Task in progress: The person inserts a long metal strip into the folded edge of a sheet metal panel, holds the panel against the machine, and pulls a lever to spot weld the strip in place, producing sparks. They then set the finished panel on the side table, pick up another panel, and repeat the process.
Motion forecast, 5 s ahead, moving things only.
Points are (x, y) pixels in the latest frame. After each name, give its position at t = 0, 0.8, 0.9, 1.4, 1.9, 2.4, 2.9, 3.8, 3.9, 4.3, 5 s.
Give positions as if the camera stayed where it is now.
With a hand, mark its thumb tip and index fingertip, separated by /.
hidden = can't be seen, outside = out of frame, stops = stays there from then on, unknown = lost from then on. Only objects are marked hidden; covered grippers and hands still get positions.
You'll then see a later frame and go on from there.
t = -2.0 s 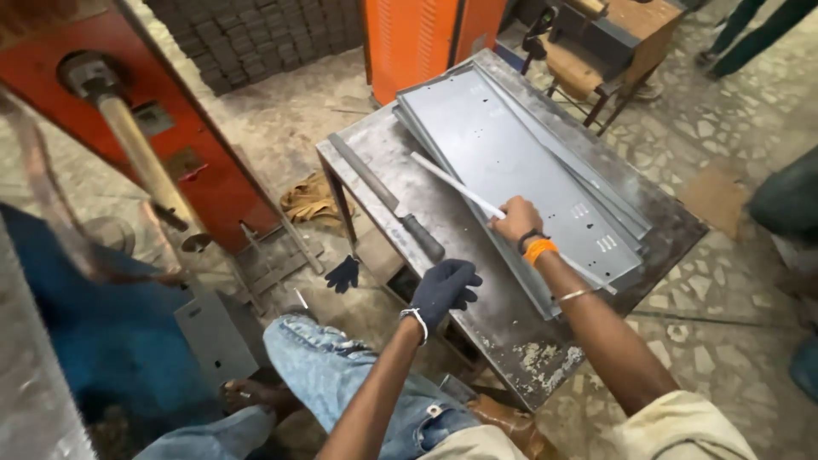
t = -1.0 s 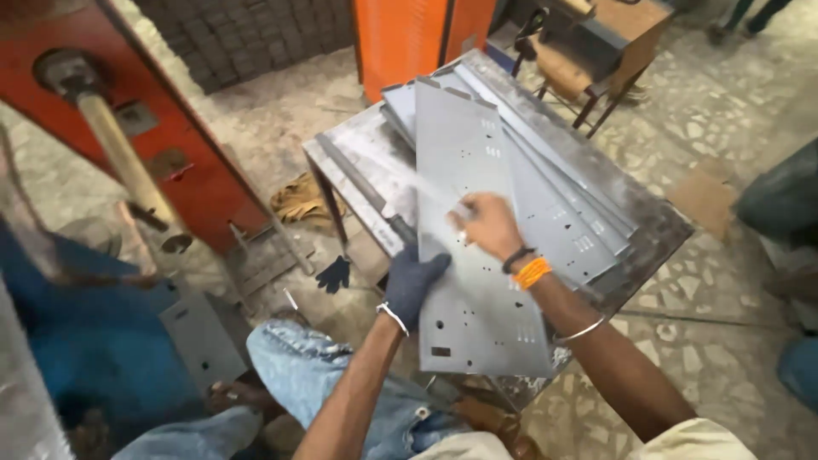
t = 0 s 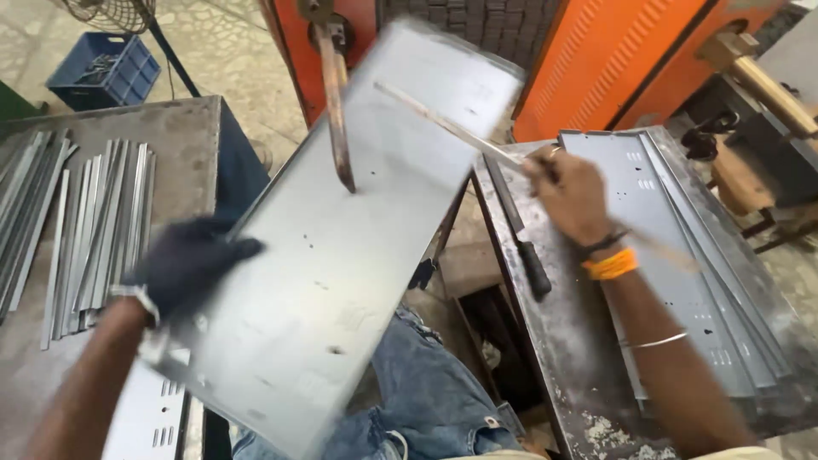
grey sheet metal panel: (345, 243) (362, 219) (352, 215) (378, 212) (375, 209) (377, 206) (376, 215) (367, 213) (368, 220) (368, 221) (376, 208)
long metal spacer bar: (530, 172) (374, 131) (366, 128) (409, 136) (401, 132) (397, 129) (399, 132) (372, 127) (375, 129) (365, 130) (368, 126)
thin metal strip: hidden hidden hidden hidden hidden hidden (169, 252) (190, 242) (195, 240) (349, 142) (369, 136)
small bunch of metal strips: hidden hidden hidden hidden (41, 177) (49, 163) (89, 158) stops
left hand: (261, 245)/(247, 236) (219, 166)/(221, 155) (200, 156)/(199, 140) (170, 293)/(129, 280) (175, 299)/(151, 301) (205, 282)/(190, 289) (174, 304)/(163, 311) unknown
right hand: (523, 162)/(522, 168) (374, 130)/(386, 128) (376, 130)/(386, 129) (400, 138)/(411, 136) (398, 138)/(406, 134) (397, 133)/(404, 129) (397, 133)/(402, 132) (374, 124)/(384, 123) (371, 123)/(386, 123) (368, 126)/(368, 123) (369, 130)/(368, 120)

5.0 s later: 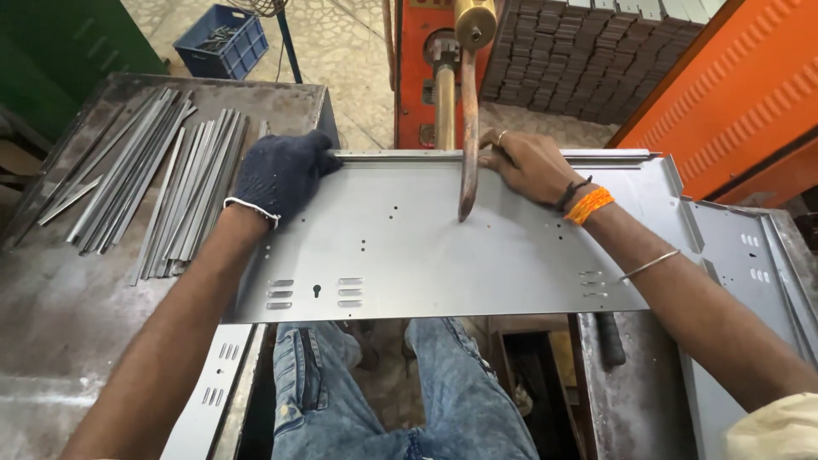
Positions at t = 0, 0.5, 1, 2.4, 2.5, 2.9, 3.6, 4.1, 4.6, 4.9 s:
grey sheet metal panel: (467, 236) (456, 232) (458, 235) (470, 307) (504, 306) (544, 324) (622, 306) (508, 298) (386, 290) (359, 306)
long metal spacer bar: (486, 155) (472, 150) (469, 154) (501, 214) (530, 212) (560, 229) (613, 211) (534, 205) (419, 202) (389, 210)
thin metal strip: (483, 165) (468, 158) (467, 162) (496, 221) (526, 219) (557, 235) (609, 218) (530, 211) (415, 208) (384, 217)
left hand: (331, 159)/(328, 150) (296, 144)/(307, 133) (299, 145)/(306, 125) (323, 217)/(326, 204) (346, 214)/(351, 202) (382, 224)/(383, 218) (431, 177)/(441, 158) (365, 217)/(346, 203) (339, 207)/(333, 183) (420, 219)/(402, 214)
right hand: (483, 158)/(483, 147) (485, 156)/(486, 151) (483, 157)/(488, 157) (528, 220)/(542, 216) (545, 219)/(560, 211) (563, 231)/(603, 235) (624, 221)/(665, 229) (553, 220)/(571, 209) (516, 213)/(533, 218) (490, 217)/(508, 224)

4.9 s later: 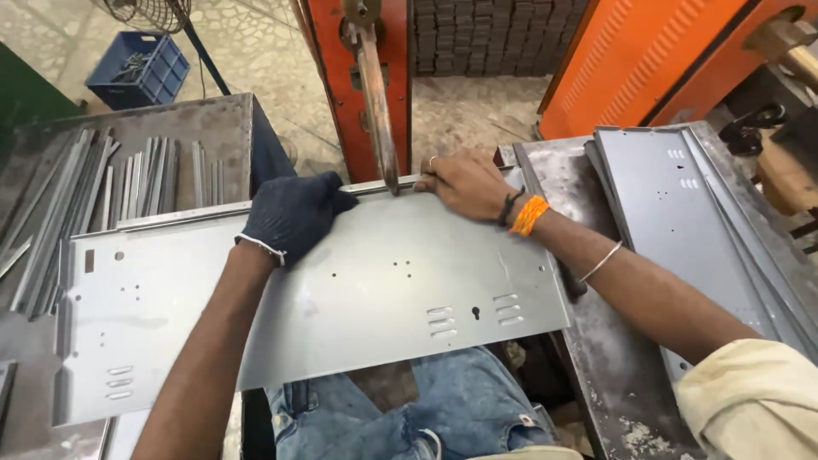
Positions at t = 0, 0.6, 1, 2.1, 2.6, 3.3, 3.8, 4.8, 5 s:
grey sheet metal panel: (313, 294) (255, 293) (205, 306) (318, 353) (187, 432) (202, 345) stops
grey sheet metal panel: (684, 249) (684, 249) (684, 249) (684, 249) (684, 249) (684, 249) (684, 249) (606, 252) (525, 221)
long metal spacer bar: (320, 195) (278, 201) (229, 221) (335, 274) (391, 252) (292, 300) (548, 274) (653, 239) (559, 213)
thin metal strip: (317, 203) (275, 209) (226, 228) hidden hidden hidden hidden hidden hidden
left hand: (351, 196)/(333, 196) (337, 200)/(300, 210) (284, 223)/(253, 228) (352, 288)/(331, 276) (221, 334)/(223, 325) (134, 396)/(129, 376) (470, 281)/(482, 283) (509, 276)/(506, 263) (430, 265)/(427, 251)
right hand: (419, 179)/(440, 183) (423, 182)/(436, 176) (438, 194)/(421, 187) (409, 278)/(412, 248) (474, 224)/(479, 211) (366, 294)/(378, 286) (534, 279)/(549, 277) (636, 239)/(637, 246) (552, 233)/(552, 224)

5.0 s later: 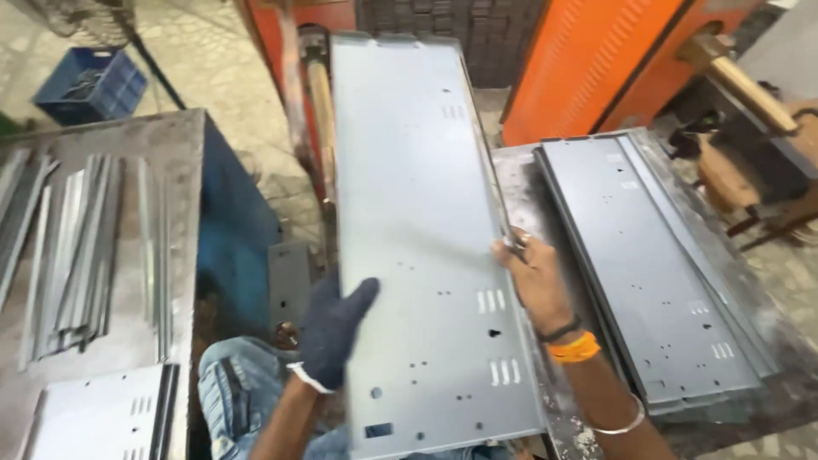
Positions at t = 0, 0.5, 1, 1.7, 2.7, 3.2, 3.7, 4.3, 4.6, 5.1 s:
grey sheet metal panel: (428, 243) (274, 258) (195, 223) (209, 223) (248, 213) (245, 224) (268, 244) (236, 234) (225, 224) (236, 226)
long metal spacer bar: (505, 224) (507, 200) (360, 163) (336, 139) (373, 144) (361, 143) (330, 148) (327, 146) (320, 139) (319, 144)
thin metal strip: hidden hidden hidden hidden (153, 276) (113, 251) (190, 217) (324, 158) (321, 148) (320, 152)
left hand: (375, 285)/(374, 270) (235, 247)/(214, 247) (216, 236)/(196, 152) (150, 168)/(146, 155) (158, 328)/(150, 335) (92, 348)/(105, 345) unknown
right hand: (498, 245)/(499, 235) (512, 205)/(507, 202) (358, 168)/(360, 155) (358, 141)/(368, 139) (377, 142)/(379, 141) (363, 141)/(364, 138) (336, 139)/(337, 137) (337, 151)/(337, 140) (337, 142)/(332, 133) (337, 143)/(341, 140)

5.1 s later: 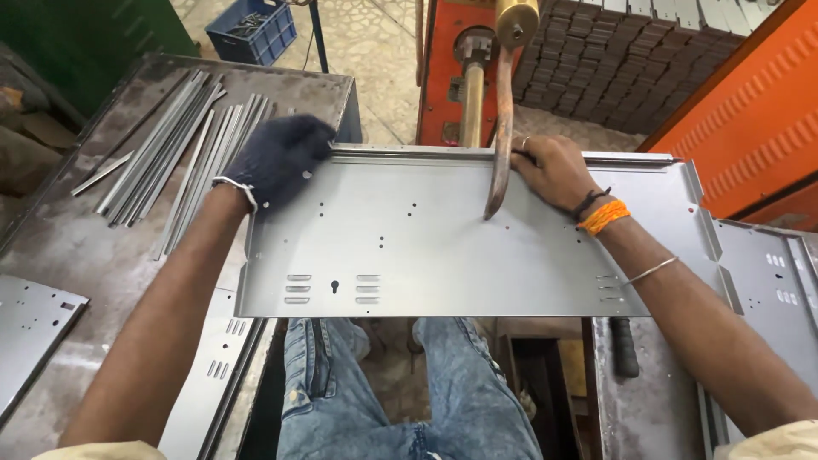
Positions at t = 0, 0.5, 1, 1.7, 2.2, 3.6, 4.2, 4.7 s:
grey sheet metal panel: (479, 236) (486, 235) (477, 242) (472, 299) (521, 313) (611, 315) (421, 288) (374, 307)
long metal spacer bar: (501, 155) (493, 156) (495, 159) (497, 201) (535, 213) (619, 218) (441, 201) (399, 214)
thin metal strip: (498, 162) (490, 165) (492, 168) (493, 208) (530, 220) (614, 225) (436, 207) (394, 221)
left hand: (325, 144)/(329, 138) (327, 150)/(334, 135) (327, 159)/(332, 150) (314, 206)/(318, 192) (357, 209)/(364, 196) (440, 209)/(445, 193) (342, 202)/(332, 167) (448, 226)/(428, 217)
right hand: (513, 157)/(514, 155) (489, 165)/(493, 153) (507, 165)/(509, 163) (514, 207)/(537, 213) (550, 219)/(577, 223) (612, 233)/(645, 237) (529, 216)/(539, 222) (507, 228)/(531, 233)

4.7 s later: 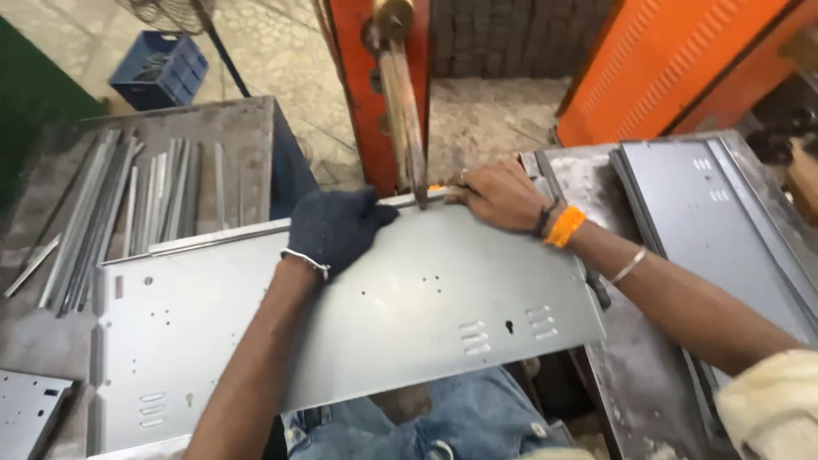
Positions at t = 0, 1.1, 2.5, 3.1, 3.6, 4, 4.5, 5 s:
grey sheet metal panel: (339, 307) (251, 352) outside (184, 413) stops
grey sheet metal panel: (716, 256) (716, 256) (716, 256) (716, 256) (716, 256) (781, 242) (764, 287) (473, 247)
long metal spacer bar: (345, 213) (261, 255) (358, 293) (495, 317) (701, 331) (714, 300) (705, 269) (558, 221)
thin metal strip: (343, 221) (259, 262) hidden hidden hidden hidden hidden hidden
left hand: (393, 211)/(373, 208) (325, 252)/(291, 260) outside (422, 296)/(437, 305) (561, 299)/(563, 308) (624, 325)/(616, 321) (571, 310)/(573, 274) (403, 301)/(389, 259)
right hand: (451, 197)/(475, 195) (456, 207)/(470, 205) (423, 298)/(432, 288) (477, 325)/(490, 305) (674, 301)/(686, 300) (678, 293)/(699, 294) (689, 270)/(692, 267) (539, 230)/(529, 223)

